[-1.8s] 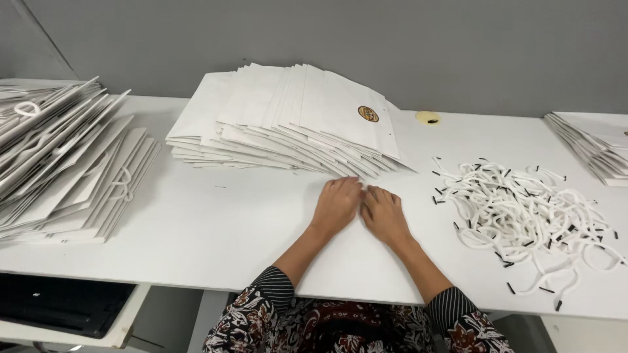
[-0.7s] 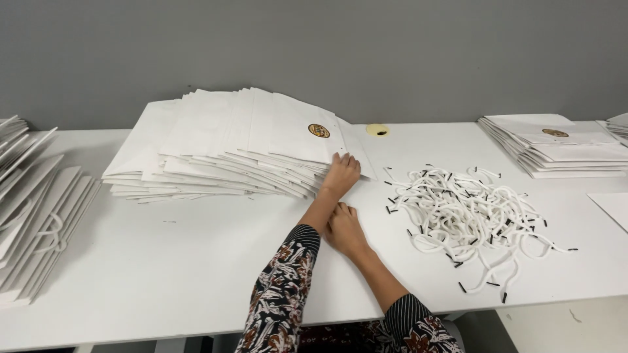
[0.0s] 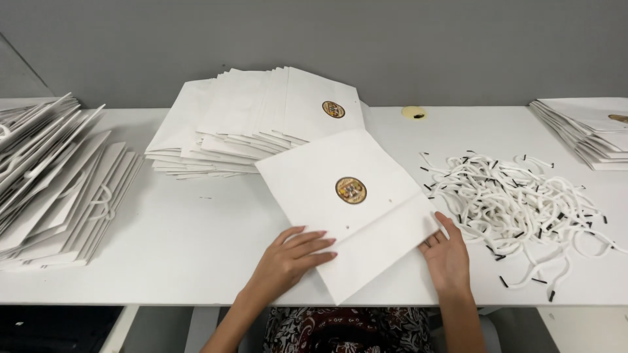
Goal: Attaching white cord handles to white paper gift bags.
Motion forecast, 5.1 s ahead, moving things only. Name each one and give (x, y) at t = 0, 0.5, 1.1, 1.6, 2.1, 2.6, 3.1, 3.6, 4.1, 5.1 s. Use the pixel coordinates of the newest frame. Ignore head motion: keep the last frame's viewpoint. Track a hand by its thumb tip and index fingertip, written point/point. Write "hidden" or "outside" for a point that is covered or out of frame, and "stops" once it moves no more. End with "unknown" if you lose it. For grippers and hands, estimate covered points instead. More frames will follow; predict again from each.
white paper gift bag with round logo: (347, 211) (354, 265) (350, 252) stops
white cord handle with black tips: hidden hidden hidden (455, 215) (432, 208) (423, 242) (408, 265) (540, 294) (408, 271) (406, 267)
left hand: (318, 257)/(333, 252) (271, 281)/(295, 277) (329, 270)/(315, 236) (332, 275)/(316, 239) (339, 258)/(340, 230) (430, 269)/(432, 270) (376, 265)/(371, 235) (380, 275)/(374, 233) (375, 250)/(367, 247) (377, 250)/(378, 248)
right hand: (448, 220)/(435, 214) (417, 263)/(420, 249) (360, 271)/(358, 243) (445, 227)/(447, 225) (445, 193)/(440, 192) (435, 211)/(429, 203) (445, 234)/(447, 230) (596, 275)/(588, 273) (394, 266)/(393, 258) (391, 250)/(392, 246)

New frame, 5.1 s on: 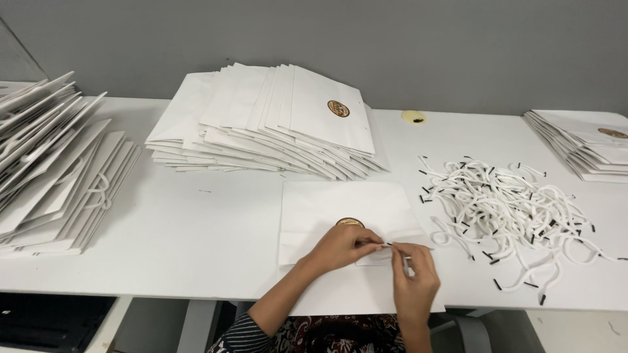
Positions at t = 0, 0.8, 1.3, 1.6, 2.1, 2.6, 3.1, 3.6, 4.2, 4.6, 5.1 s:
white cord handle with black tips: (408, 267) (423, 273) (425, 272) (424, 272) (427, 273) (428, 273) (429, 276) (425, 274) (422, 279) (426, 279) (425, 270)
right hand: (394, 249)/(395, 245) (390, 247)/(398, 244) (383, 242)/(387, 240) (387, 243)/(381, 238) (392, 243)/(388, 242) (389, 243)/(386, 241) (392, 242)/(389, 240) (396, 242)/(392, 242) (390, 247)/(388, 247) (392, 248)/(388, 248) (408, 265)/(407, 257)

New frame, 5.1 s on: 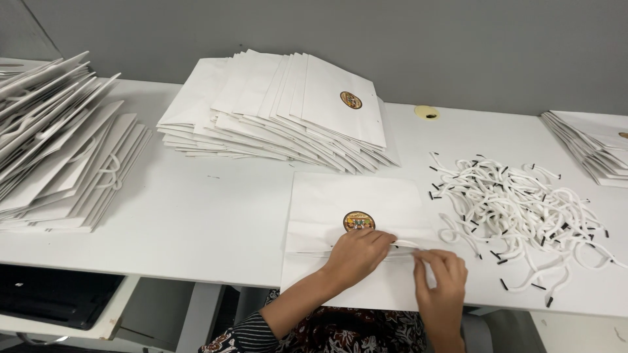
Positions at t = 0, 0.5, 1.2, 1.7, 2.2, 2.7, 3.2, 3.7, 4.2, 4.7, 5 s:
white cord handle with black tips: (432, 267) (433, 274) (423, 273) (426, 273) (487, 275) (502, 268) (384, 221) (382, 215) (380, 215) (374, 212) (375, 211)
left hand: (388, 249)/(391, 239) (386, 244)/(387, 236) (385, 240)/(384, 237) (389, 246)/(387, 241) (386, 250)/(384, 246) (384, 255)/(387, 245) (322, 256)/(331, 241) (320, 251)/(321, 245) (321, 251)/(323, 244) (321, 246)/(324, 239) (321, 246)/(327, 237)
right hand: (414, 261)/(414, 252) (397, 247)/(399, 244) (394, 261)/(398, 262) (425, 279)/(428, 272) (574, 326)/(570, 301) (594, 271)/(593, 254) (359, 223)/(350, 220) (338, 242)/(334, 241) (336, 245)/(339, 240) (333, 243)/(326, 222) (337, 251)/(335, 242)

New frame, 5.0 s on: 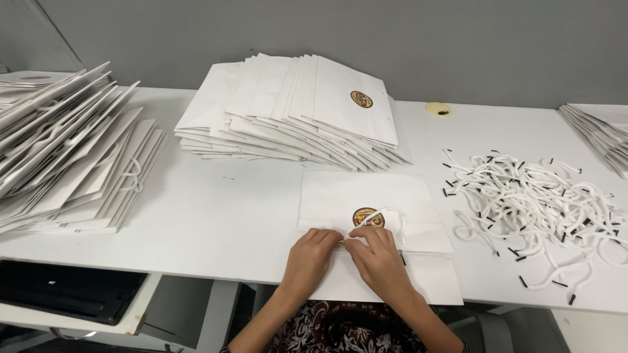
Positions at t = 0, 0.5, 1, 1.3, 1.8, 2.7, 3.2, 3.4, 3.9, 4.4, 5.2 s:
left hand: (333, 245)/(339, 236) (333, 241)/(336, 237) (333, 232)/(336, 233) (332, 231)/(336, 234) (337, 238)/(339, 234) (335, 240)/(336, 233) (337, 240)/(336, 231) (337, 239)/(341, 233) (335, 239)/(336, 231) stops
right hand: (349, 249)/(347, 241) (349, 247)/(342, 239) (346, 239)/(344, 233) (348, 239)/(342, 231) (347, 239)/(344, 225) (352, 238)/(342, 219) (350, 240)/(342, 219) (349, 243)/(346, 220) (343, 246)/(350, 244) (343, 252)/(347, 254) (383, 215)/(387, 210)

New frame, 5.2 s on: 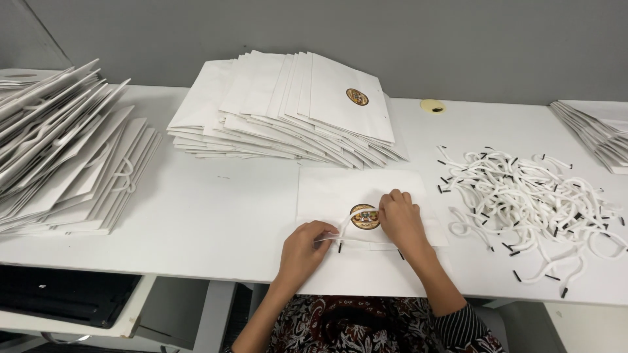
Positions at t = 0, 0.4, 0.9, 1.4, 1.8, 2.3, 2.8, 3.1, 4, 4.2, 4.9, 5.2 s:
white cord handle with black tips: (376, 209) (397, 170) (351, 244) (351, 244) (351, 230) (349, 239) (360, 201) stops
left hand: (329, 239)/(333, 231) (327, 237)/(332, 233) (331, 235)/(331, 231) (323, 241)/(326, 231) (341, 257)/(349, 235) (341, 249)/(346, 243) (334, 206)/(320, 176) (335, 247)/(343, 241) (339, 264)/(357, 238) (335, 268)/(351, 243) (332, 254)/(341, 236) (323, 246)/(335, 234)
right hand: (379, 212)/(382, 206) (399, 173)/(396, 167) (376, 245)/(362, 208) (389, 229)/(385, 219) (385, 218)/(386, 217) (382, 234)/(385, 224) (383, 236)/(386, 229) (384, 222)/(387, 222) (380, 210)/(382, 210) (379, 214)/(381, 214) (381, 224)/(381, 220) (437, 231)/(434, 224)

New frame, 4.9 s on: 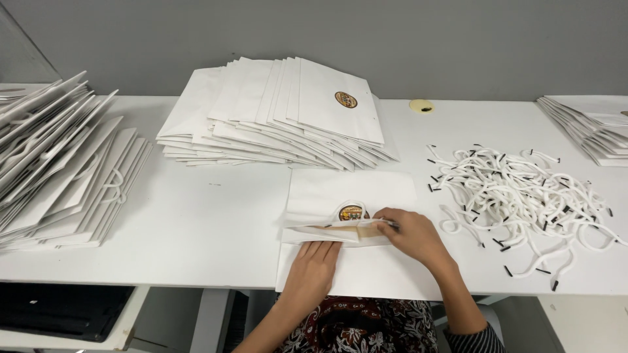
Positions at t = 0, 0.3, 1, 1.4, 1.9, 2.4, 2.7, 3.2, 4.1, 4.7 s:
white paper gift bag with round logo: (356, 233) (356, 230) (357, 233) (357, 230) (357, 232) (354, 234) (356, 226) (382, 229) (369, 238) (370, 239)
white cord handle with black tips: (455, 225) (455, 225) (454, 225) (455, 223) (457, 223) (522, 278) (593, 328) (462, 205) (383, 315) (384, 319)
left hand: (328, 256)/(336, 238) (319, 248)/(330, 236) (329, 247)/(335, 235) (330, 245)/(336, 232) (328, 248)/(336, 236) (328, 250)/(334, 239) (328, 246)/(334, 233) (377, 257)/(381, 238) (359, 233)/(362, 231) (362, 241)/(364, 237)
right hand: (375, 224)/(376, 220) (431, 229)/(428, 222) (479, 243)/(475, 238) (473, 234)/(478, 232) (479, 220)/(481, 219) (552, 271)/(541, 265) (524, 239)/(519, 234) (473, 182)/(467, 178) (412, 243)/(414, 237) (407, 245)/(411, 243)

